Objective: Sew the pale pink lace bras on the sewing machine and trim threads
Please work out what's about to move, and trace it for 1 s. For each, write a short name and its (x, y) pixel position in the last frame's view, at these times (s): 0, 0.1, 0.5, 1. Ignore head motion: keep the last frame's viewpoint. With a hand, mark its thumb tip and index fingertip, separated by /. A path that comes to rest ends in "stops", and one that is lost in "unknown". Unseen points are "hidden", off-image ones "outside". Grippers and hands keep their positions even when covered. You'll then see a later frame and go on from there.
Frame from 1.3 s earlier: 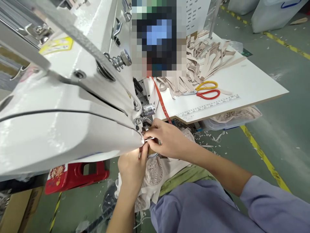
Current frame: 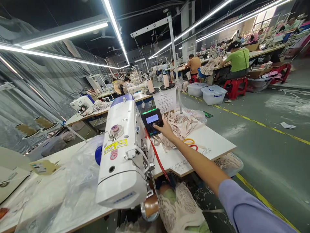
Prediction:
pale pink lace bra: (186, 210) (186, 220) outside outside
left hand: (167, 211)/(163, 202) (168, 218)/(164, 207) outside outside/(159, 230)

